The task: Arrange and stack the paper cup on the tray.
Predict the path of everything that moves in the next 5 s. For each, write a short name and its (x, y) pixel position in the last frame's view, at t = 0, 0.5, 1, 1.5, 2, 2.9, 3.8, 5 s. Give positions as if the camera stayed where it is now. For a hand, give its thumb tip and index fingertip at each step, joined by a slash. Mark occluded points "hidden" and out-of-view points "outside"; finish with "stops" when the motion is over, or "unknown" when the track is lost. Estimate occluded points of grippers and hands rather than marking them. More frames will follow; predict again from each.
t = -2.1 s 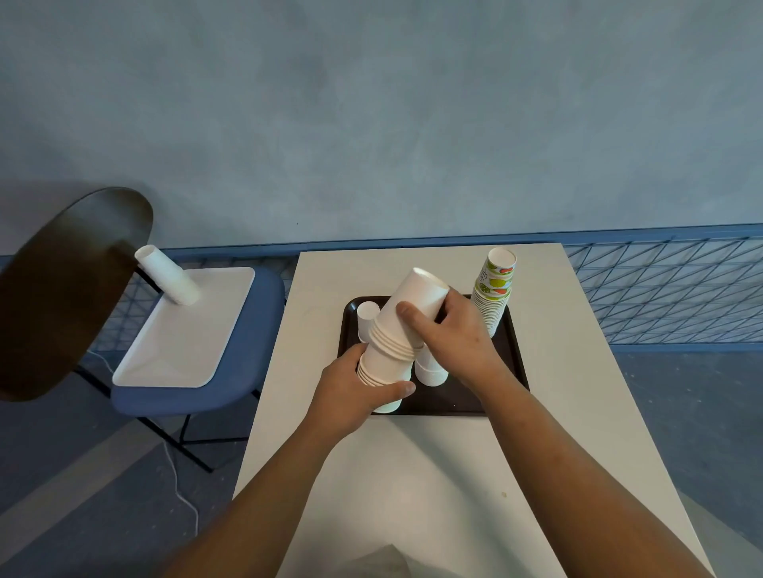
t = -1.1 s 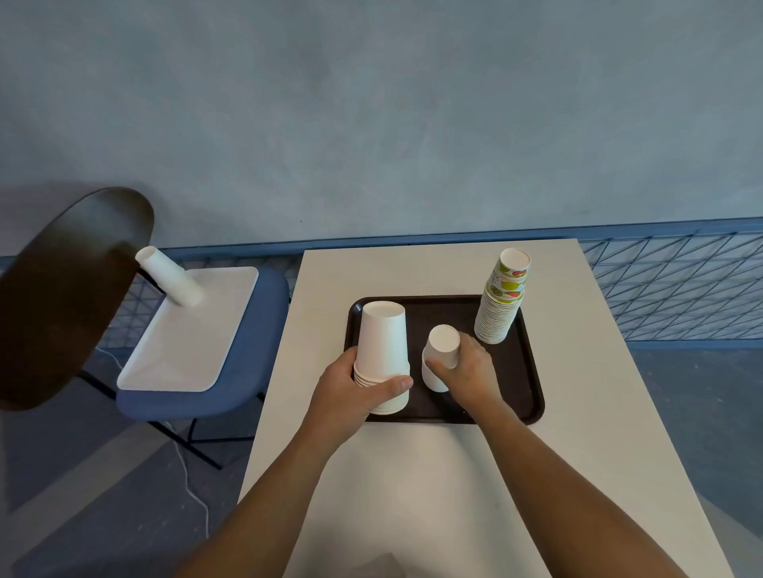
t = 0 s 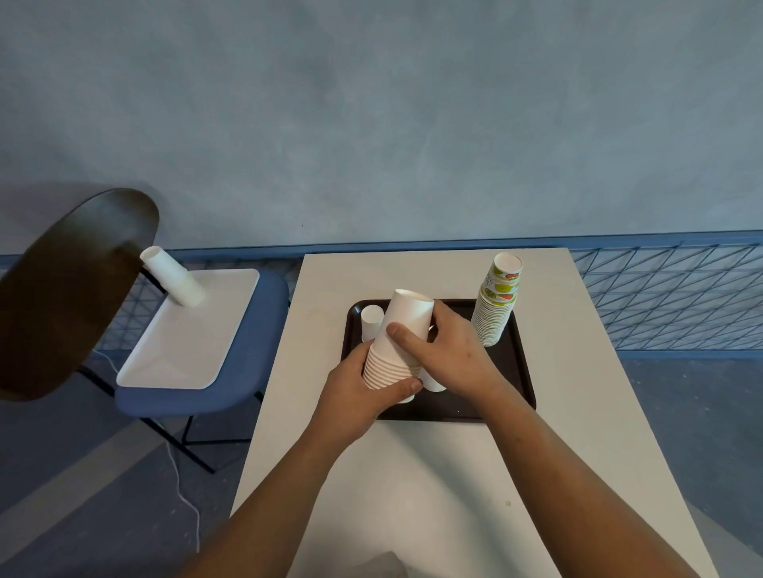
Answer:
stack of large white paper cups: (398, 341) (401, 337) (393, 354) (417, 317) (433, 327) (436, 352) (433, 347) (444, 355)
left hand: (419, 382)/(397, 351) (418, 385)/(396, 349) (405, 372)/(390, 348) (441, 339)/(412, 307) (461, 338)/(425, 306) (459, 361)/(433, 315) (430, 376)/(400, 328) (182, 393)/(177, 363)
right hand: (395, 324)/(412, 312) (396, 319)/(413, 310) (466, 279)/(459, 290) (521, 318)/(519, 326) (553, 331)/(550, 341) (518, 302)/(516, 306) (426, 341)/(451, 318) (240, 388)/(253, 363)

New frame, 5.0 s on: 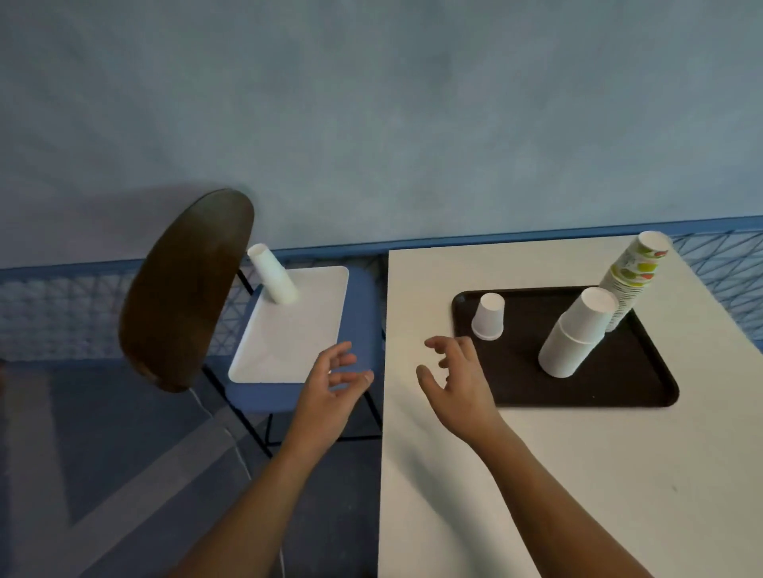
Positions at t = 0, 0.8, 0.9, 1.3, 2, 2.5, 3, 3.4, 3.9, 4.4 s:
stack of small white paper cups: (273, 274) (273, 274) (273, 274) (270, 271) (303, 292) (326, 285) (375, 308) (383, 306) (392, 315) (408, 287)
left hand: (368, 375)/(353, 346) (273, 308)/(255, 300) (276, 296)/(254, 289) (278, 269)/(254, 260) (298, 299)/(303, 297) (341, 310)/(323, 292) (396, 350)/(363, 326) (401, 354)/(368, 321) (407, 348)/(383, 316) (437, 315)/(413, 296)
right hand: (420, 369)/(427, 344) (276, 298)/(288, 262) (271, 286)/(282, 253) (267, 273)/(283, 248) (283, 283)/(300, 270) (310, 274)/(329, 263) (363, 297)/(385, 279) (373, 292)/(395, 274) (446, 241)/(456, 246) (498, 259)/(523, 263)

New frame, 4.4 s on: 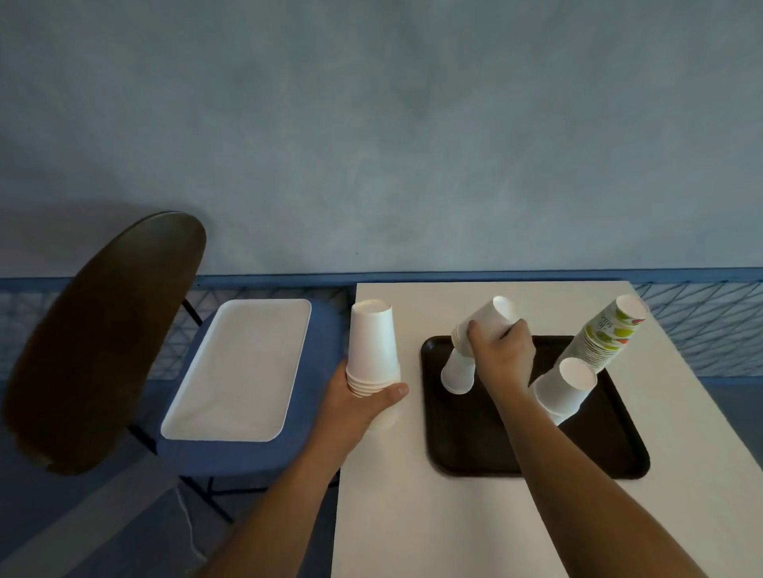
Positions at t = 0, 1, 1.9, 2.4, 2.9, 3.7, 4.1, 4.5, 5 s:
stack of small white paper cups: (373, 352) (436, 347) (422, 360) (426, 345) (443, 352) (459, 350) (435, 344) (478, 333) (473, 355)
left hand: (404, 392)/(378, 363) (465, 388)/(434, 358) (452, 387)/(413, 354) (452, 373)/(417, 340) (464, 386)/(429, 348) (474, 398)/(433, 338) (458, 367)/(423, 332) (497, 349)/(464, 310) (495, 385)/(457, 336)
right hand: (473, 322)/(499, 324) (428, 334)/(438, 318) (504, 291)/(513, 301) (456, 358)/(474, 348) (437, 352)/(443, 334) (457, 330)/(471, 327) (541, 285)/(536, 292) (577, 292)/(572, 296) (550, 292)/(544, 302)

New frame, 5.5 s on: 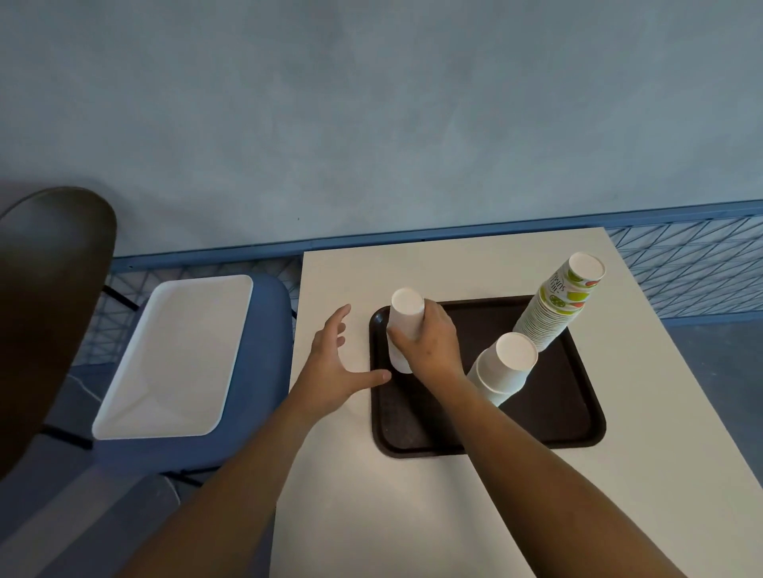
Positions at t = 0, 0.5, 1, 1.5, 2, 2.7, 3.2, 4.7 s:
stack of large white paper cups: (501, 369) (501, 369) (498, 382) (488, 371) (484, 354) (498, 349) stops
stack of small white paper cups: (404, 329) (409, 337) (416, 344) (417, 353) stops
stack of colorful printed paper cups: (559, 301) (559, 301) (559, 301) (559, 301) (559, 301) (559, 301) (561, 310) (605, 345)
left hand: (390, 374)/(349, 306) (415, 342)/(401, 282) (422, 333)/(427, 301) (422, 342)/(426, 310) (427, 351)/(430, 318) (482, 348)/(474, 279) (511, 332)/(524, 299) (524, 326)/(531, 295)
right hand: (388, 324)/(414, 307) (422, 329)/(439, 284) (480, 368)/(488, 311) (484, 353)/(482, 319) (476, 332)/(476, 301) (516, 290)/(524, 264) (560, 290)/(575, 249) (577, 324)/(591, 285)

